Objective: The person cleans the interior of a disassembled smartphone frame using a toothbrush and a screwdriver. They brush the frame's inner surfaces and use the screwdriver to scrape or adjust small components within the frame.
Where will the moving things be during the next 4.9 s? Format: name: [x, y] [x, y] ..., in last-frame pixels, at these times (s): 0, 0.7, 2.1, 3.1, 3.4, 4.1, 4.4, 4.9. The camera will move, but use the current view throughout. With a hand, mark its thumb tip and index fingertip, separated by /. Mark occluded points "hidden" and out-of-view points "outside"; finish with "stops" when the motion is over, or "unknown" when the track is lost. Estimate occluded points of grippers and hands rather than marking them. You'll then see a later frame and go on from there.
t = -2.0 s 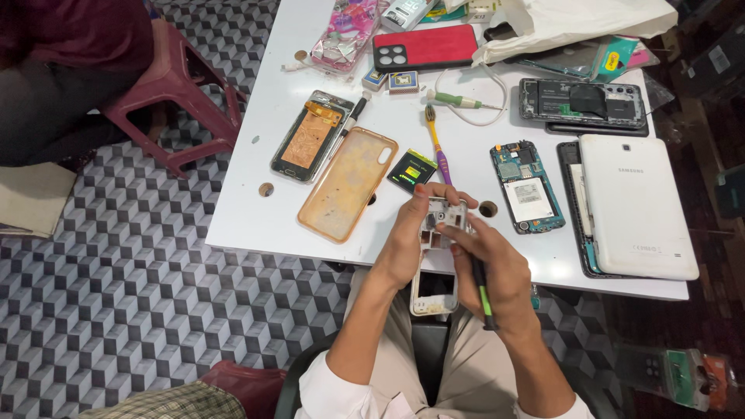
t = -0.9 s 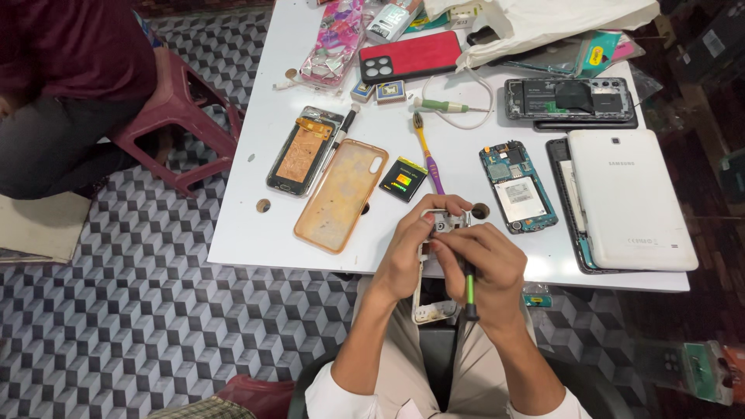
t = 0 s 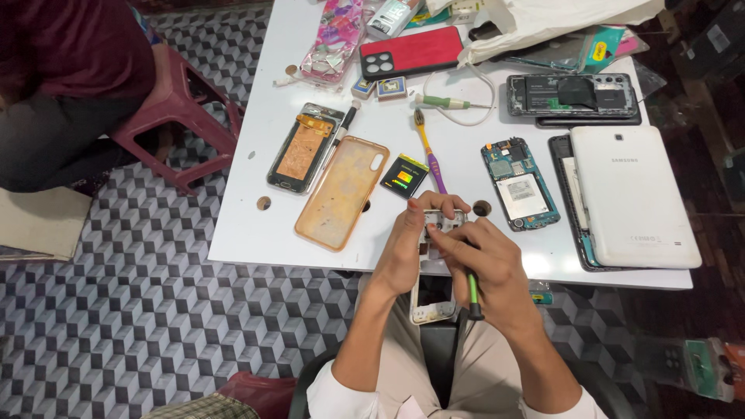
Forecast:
white smartphone frame: [436, 265] [430, 269] [432, 211] [384, 219] [386, 216] [391, 225] [403, 229] [392, 230]
green and black screwdriver: [471, 282] [543, 262] [521, 267] [538, 135] [444, 172] [420, 207] stops
yellow and purple toothbrush: [432, 161] [432, 161] [432, 161] [432, 161] [432, 161] [654, 201] [620, 225] [444, 218]
left hand: [408, 201]/[448, 222] [420, 230]/[440, 212] [385, 161]/[428, 147] [330, 169]/[376, 145] [345, 178]/[379, 146] [344, 177]/[393, 158] [367, 174]/[414, 164] [344, 181]/[393, 164]
right hand: [452, 259]/[430, 229] [511, 240]/[504, 230] [510, 271]/[517, 268] [531, 156]/[565, 145] [444, 184]/[462, 169] [555, 242]/[610, 259] [593, 261]/[588, 278] [452, 247]/[447, 202]

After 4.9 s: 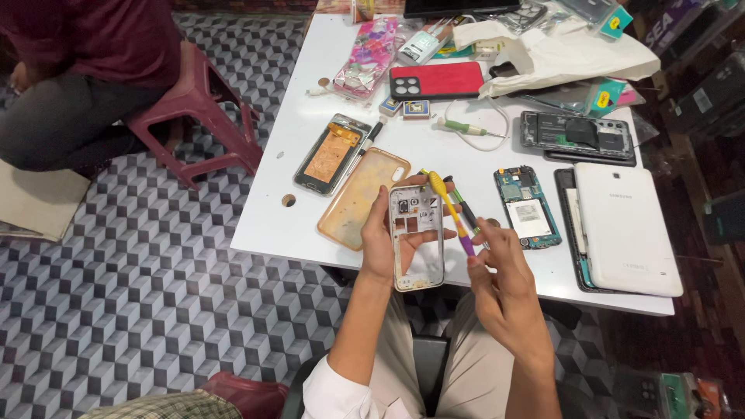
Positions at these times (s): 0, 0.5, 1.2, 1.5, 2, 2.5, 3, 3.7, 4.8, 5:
white smartphone frame: [417, 237] [424, 242] [423, 241] [426, 240] [428, 244] [421, 238] [418, 243] [418, 240] [429, 251] [433, 255]
yellow and purple toothbrush: [461, 234] [448, 251] [427, 274] [426, 273] [431, 280] [424, 303] [412, 264] [413, 269] [491, 225] [493, 240]
left hand: [378, 187]/[425, 177] [397, 189]/[446, 181] [389, 189]/[433, 188] [393, 188]/[435, 188] [398, 193]/[441, 194] [377, 188]/[428, 188] [379, 194]/[420, 191] [383, 201]/[431, 183] [417, 188]/[465, 195] [423, 191]/[470, 198]
right hand: [477, 257]/[478, 215] [450, 274]/[454, 246] [427, 289]/[430, 263] [425, 292]/[425, 264] [429, 300]/[431, 271] [420, 332]/[421, 304] [413, 294]/[412, 262] [426, 287]/[420, 261] [505, 236]/[499, 218] [504, 247]/[501, 225]

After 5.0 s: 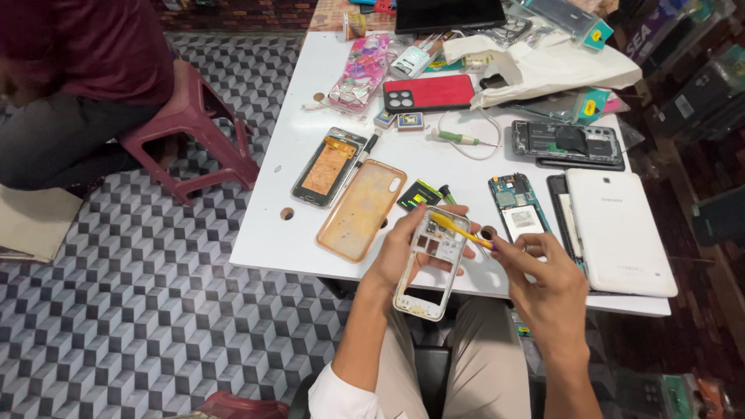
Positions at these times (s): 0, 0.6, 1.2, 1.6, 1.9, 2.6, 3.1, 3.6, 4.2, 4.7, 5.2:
white smartphone frame: [431, 263] [430, 256] [430, 255] [421, 246] [422, 247] [430, 258] [430, 258] [429, 259] stops
green and black screwdriver: [459, 211] [459, 211] [459, 211] [459, 211] [463, 216] [465, 250] [472, 243] [473, 248] [475, 243] stops
yellow and purple toothbrush: [489, 246] [475, 245] [492, 250] [497, 197] [485, 205] stops
left hand: [419, 201]/[465, 206] [409, 200]/[454, 200] [403, 201]/[446, 199] [385, 193]/[427, 189] [386, 195]/[428, 192] [408, 201]/[450, 201] [408, 201]/[450, 202] stops
right hand: [499, 253]/[495, 231] [482, 258]/[480, 238] [499, 264]/[498, 247] [495, 220]/[498, 207] [466, 228]/[471, 209] [454, 243]/[454, 229] [460, 233]/[458, 223] [459, 237]/[455, 227] [460, 235]/[458, 224] stops

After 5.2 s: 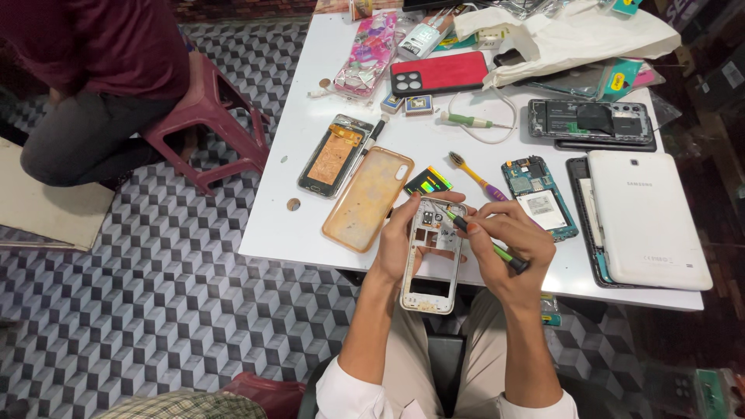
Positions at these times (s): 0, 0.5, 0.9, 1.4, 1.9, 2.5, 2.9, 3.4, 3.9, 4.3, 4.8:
left hand: [413, 193]/[459, 197] [412, 195]/[461, 199] [410, 194]/[459, 199] [409, 194]/[456, 195] [411, 194]/[459, 197] [410, 195]/[459, 197] [410, 195]/[458, 197] [411, 195]/[457, 197] [412, 196]/[454, 198] [409, 191]/[448, 200] [424, 194]/[454, 214]

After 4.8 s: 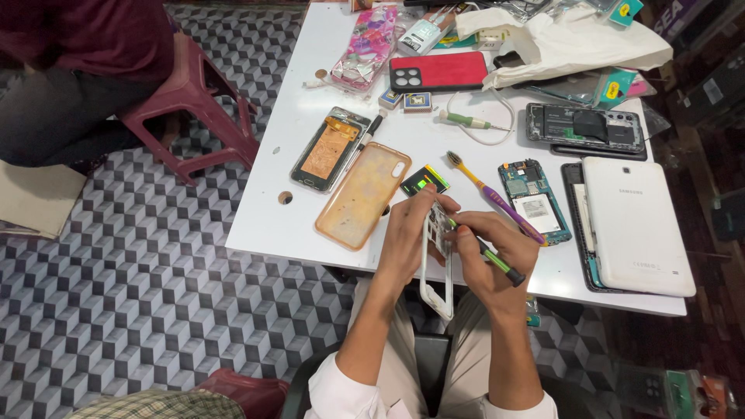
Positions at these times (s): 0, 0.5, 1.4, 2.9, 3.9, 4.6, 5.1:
white smartphone frame: [436, 261] [442, 266] [441, 262] [415, 253] [419, 253] [418, 260] [417, 269]
right hand: [464, 227]/[459, 215] [461, 226]/[455, 219] [468, 226]/[461, 216] [463, 238]/[463, 224] [463, 234]/[464, 225] [467, 237]/[465, 236] [475, 237]/[474, 233]

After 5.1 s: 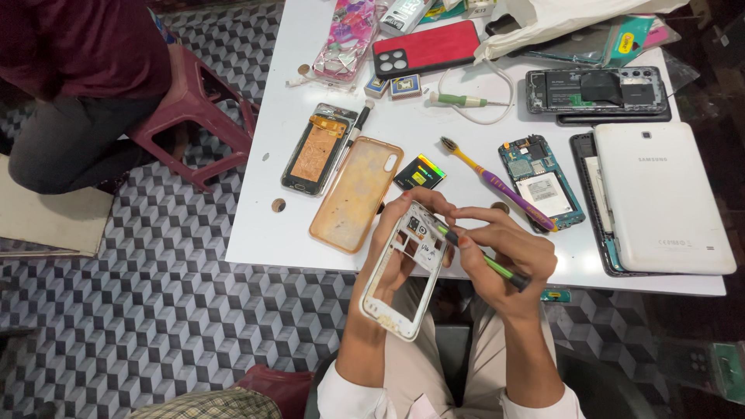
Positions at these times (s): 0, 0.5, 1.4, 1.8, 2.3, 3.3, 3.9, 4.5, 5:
white smartphone frame: [406, 270] [413, 267] [407, 235] [416, 240] [422, 247] [421, 243] [421, 248] [423, 252] [423, 262]
green and black screwdriver: [476, 254] [486, 252] [521, 160] [516, 165] stops
yellow and purple toothbrush: [492, 179] [492, 179] [509, 174] [472, 220] [475, 227] [453, 236] [471, 228] [473, 240] [488, 233]
left hand: [402, 193]/[440, 208] [396, 192]/[436, 195] [370, 184]/[410, 169] [390, 182]/[433, 173] [401, 186]/[444, 180] [394, 187]/[437, 176] [398, 191]/[441, 182] [407, 198]/[448, 190] [411, 205]/[456, 206]
right hand: [462, 234]/[461, 229] [470, 232]/[473, 228] [500, 181]/[512, 171] [468, 227]/[465, 201] [473, 231]/[468, 212] [459, 248]/[461, 230] [473, 235]/[465, 220] [470, 242]/[470, 228] [491, 246]/[484, 224]

